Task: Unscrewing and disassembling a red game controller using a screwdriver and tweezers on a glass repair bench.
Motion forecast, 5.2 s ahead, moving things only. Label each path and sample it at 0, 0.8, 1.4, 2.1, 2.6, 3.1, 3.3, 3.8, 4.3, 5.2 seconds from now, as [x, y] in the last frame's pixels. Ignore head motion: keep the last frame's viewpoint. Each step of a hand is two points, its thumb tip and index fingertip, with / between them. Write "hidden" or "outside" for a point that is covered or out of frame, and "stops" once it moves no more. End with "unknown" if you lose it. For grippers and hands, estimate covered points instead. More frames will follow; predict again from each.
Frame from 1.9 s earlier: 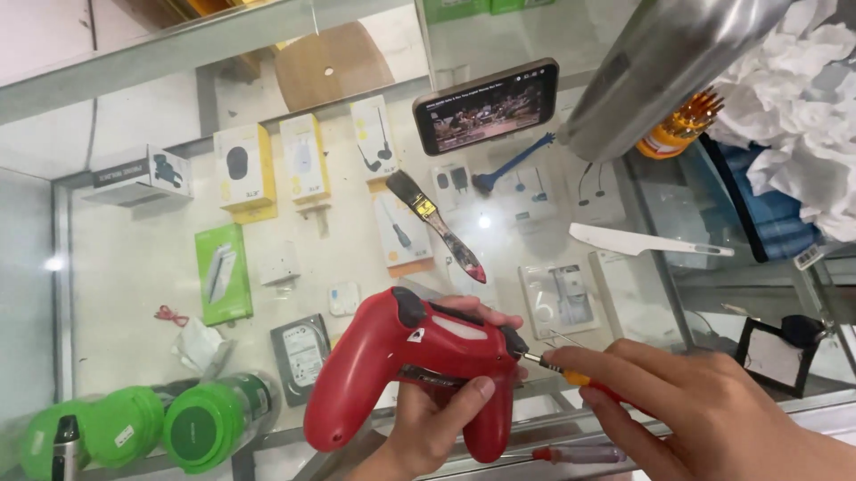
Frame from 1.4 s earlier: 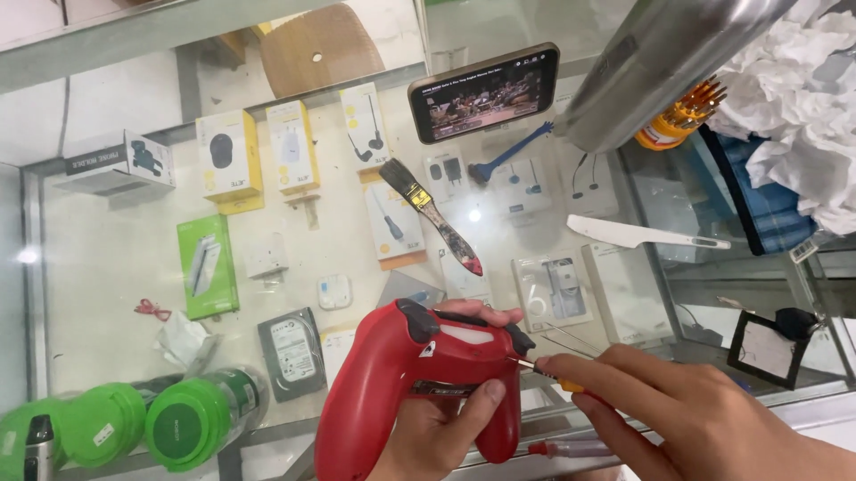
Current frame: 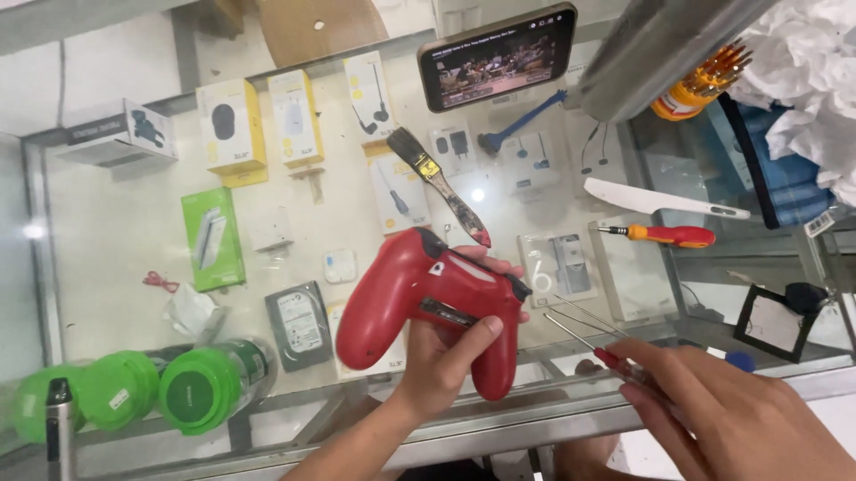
red game controller: [445, 301] [469, 310] [428, 300] [427, 297] [451, 318] [451, 314] [452, 317] [454, 318] [459, 323] [475, 340]
clear-handled screwdriver with red collar: [629, 373] [648, 358] hidden hidden [588, 329] [597, 365] [593, 365] [591, 353] [611, 358] [559, 325]
left hand: [502, 317]/[487, 256] [511, 342]/[505, 271] [469, 319]/[464, 260] [468, 319]/[466, 261] [504, 336]/[485, 268] [505, 331]/[491, 268] [507, 333]/[495, 273] [507, 330]/[494, 271] [517, 330]/[504, 274] [524, 337]/[502, 274]
right hand: [631, 395]/[615, 348] [636, 375]/[614, 343] [561, 182]/[535, 130] [543, 166]/[516, 122] [597, 356]/[579, 313] [601, 394]/[581, 351] [600, 390]/[575, 349] [604, 379]/[572, 339] [560, 431]/[563, 337] [622, 351]/[584, 333]

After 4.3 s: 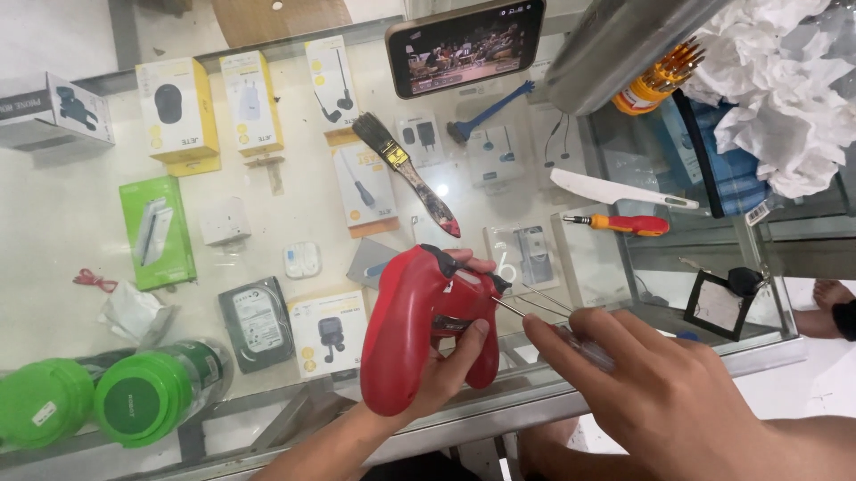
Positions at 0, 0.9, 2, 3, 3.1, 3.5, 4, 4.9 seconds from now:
red game controller: [431, 314] [450, 327] [465, 320] [461, 334] [463, 334] [460, 293] [500, 320] [497, 336]
clear-handled screwdriver with red collar: [578, 345] [528, 313] [512, 297] [499, 307] [498, 306] [579, 309] [700, 313] [768, 333]
left hand: [489, 319]/[476, 263] [495, 327]/[473, 263] [494, 318]/[471, 261] [498, 334]/[474, 272] [496, 332]/[475, 272] [492, 319]/[494, 283] [491, 314]/[474, 303] [403, 110]/[464, 64]
right hand: [531, 418]/[534, 325] [588, 337]/[553, 321] [563, 308]/[539, 305] [543, 323]/[522, 315] [525, 314]/[520, 296] [592, 320]/[565, 294] [678, 326]/[661, 252] [759, 339]/[717, 283]

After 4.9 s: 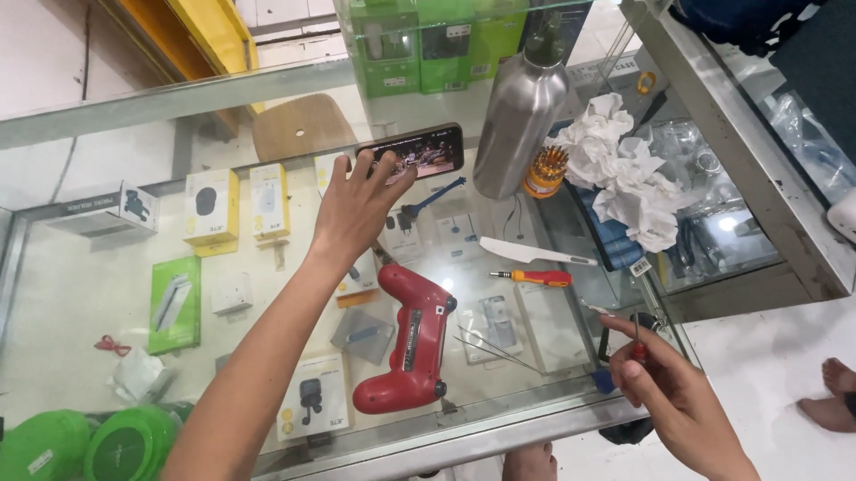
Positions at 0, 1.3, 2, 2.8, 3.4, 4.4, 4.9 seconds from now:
red and yellow screwdriver handle: [540, 277] [540, 277] [540, 277] [540, 277] [540, 277] [580, 323] [582, 199]
clear-handled screwdriver with red collar: [638, 354] outside outside [643, 449] [634, 348] [642, 317] [642, 317]
small metal screwdriver bit: [494, 273] [494, 273] [494, 273] [494, 273] [494, 273] [540, 311] [507, 267]
left hand: [370, 199]/[410, 168] [369, 274]/[330, 215] [688, 449]/[715, 427] [642, 401]/[651, 408] [487, 315]/[478, 283] [506, 311]/[520, 305] [496, 275]/[502, 260]
right hand: [626, 357]/[602, 318] outside outside/[668, 449] [613, 459]/[609, 449] [616, 350]/[631, 331] [574, 330]/[560, 310] [551, 201]/[569, 161]

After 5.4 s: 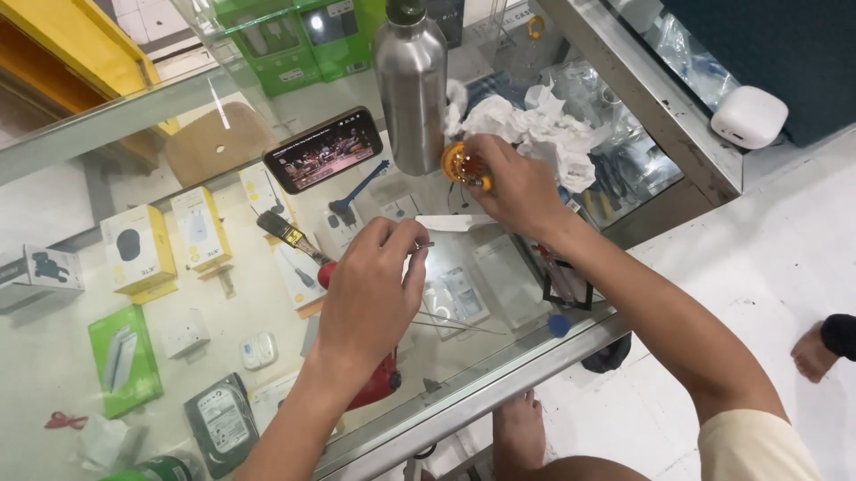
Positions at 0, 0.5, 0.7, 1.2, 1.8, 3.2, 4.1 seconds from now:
red and yellow screwdriver handle: [487, 183] [536, 290] [522, 299] [517, 308] [522, 314] [526, 293] [564, 276]
orange screwdriver bit holder: [461, 163] [488, 257] [483, 277] [484, 305] [492, 309] [486, 292] [472, 272]
left hand: [420, 251]/[421, 240] [450, 277]/[456, 273] [453, 280]/[458, 275] [481, 289]/[488, 283] [483, 292]/[492, 284] [451, 292]/[470, 272] [438, 298]/[446, 273]
right hand: [470, 191]/[467, 149] [498, 294]/[495, 252] [496, 302]/[477, 266] [496, 328]/[487, 263] [497, 329]/[494, 268] [497, 315]/[506, 262] [515, 273]/[524, 231]

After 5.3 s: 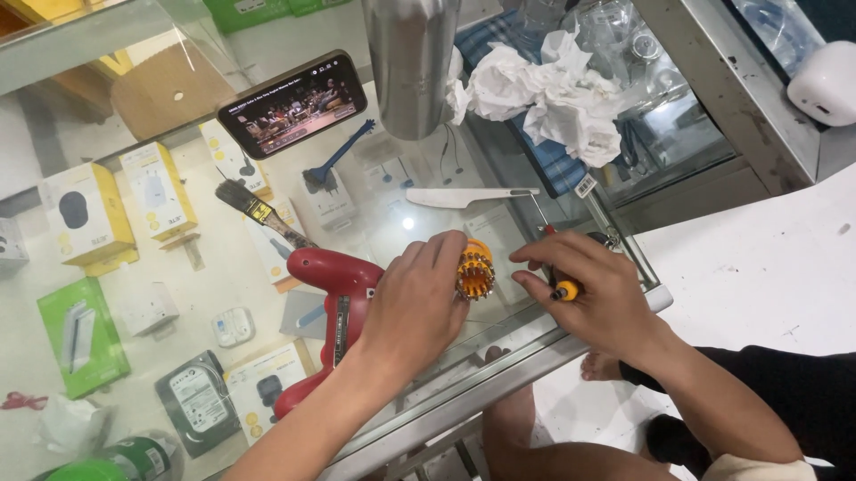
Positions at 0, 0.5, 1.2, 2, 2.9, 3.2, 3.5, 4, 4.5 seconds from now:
red and yellow screwdriver handle: [567, 289] [552, 299] [601, 324] [565, 413] [588, 405] [587, 408] [589, 405] [593, 406] [598, 411]
orange screwdriver bit holder: [472, 269] [473, 273] [494, 295] [521, 299] [508, 309] [508, 314] [510, 314] [513, 318] [515, 322]
left hand: [455, 299]/[462, 249] [452, 303]/[466, 254] [475, 323]/[485, 266] [519, 320]/[493, 282] [508, 337]/[482, 296] [506, 344]/[481, 300] [513, 342]/[483, 301] stops
right hand: [521, 271]/[512, 255] [504, 282]/[499, 274] [542, 309]/[538, 287] [556, 338]/[550, 386] [547, 365]/[556, 368] [544, 372]/[555, 373] [540, 371]/[558, 370] [538, 376]/[564, 373] [540, 393]/[566, 379]

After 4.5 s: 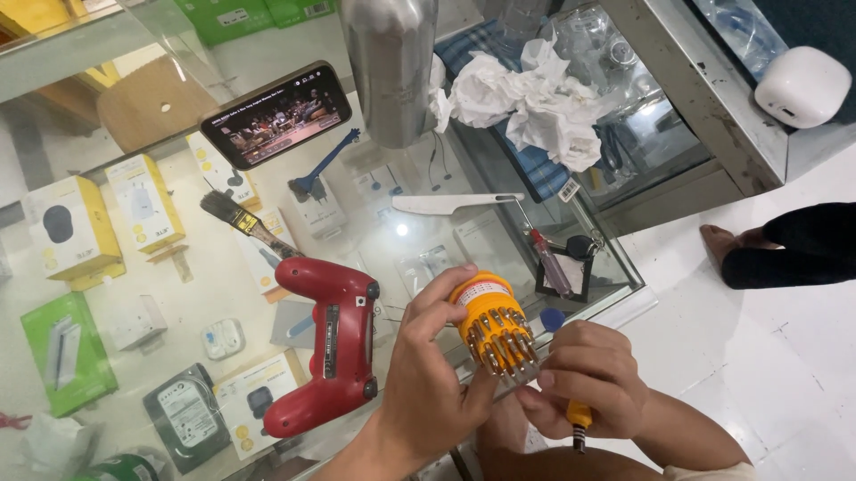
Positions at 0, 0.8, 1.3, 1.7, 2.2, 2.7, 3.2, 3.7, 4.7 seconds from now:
red and yellow screwdriver handle: [579, 412] [605, 402] [599, 380] [595, 372] [597, 365] [635, 341] [579, 346] [569, 356] [530, 352]
orange screwdriver bit holder: [495, 325] [489, 328] [483, 326] [480, 327] [478, 321] [470, 270] [449, 254] stops
small metal screwdriver bit: hidden hidden hidden hidden hidden [573, 291] [515, 320] [502, 338] [466, 340]
left hand: [499, 348]/[464, 311] [489, 348]/[458, 314] [486, 351]/[454, 314] [491, 348]/[455, 316] [489, 344]/[456, 312] [482, 294]/[448, 254] [494, 343]/[486, 309] [501, 348]/[496, 335] [465, 340]/[468, 336]
right hand: [523, 395]/[548, 380] [546, 375]/[559, 349] [531, 353]/[528, 317] [522, 348]/[521, 320] [519, 346]/[507, 338] [593, 290]/[606, 283] [523, 325]/[532, 311] [520, 341]/[525, 330] [509, 360]/[518, 335]

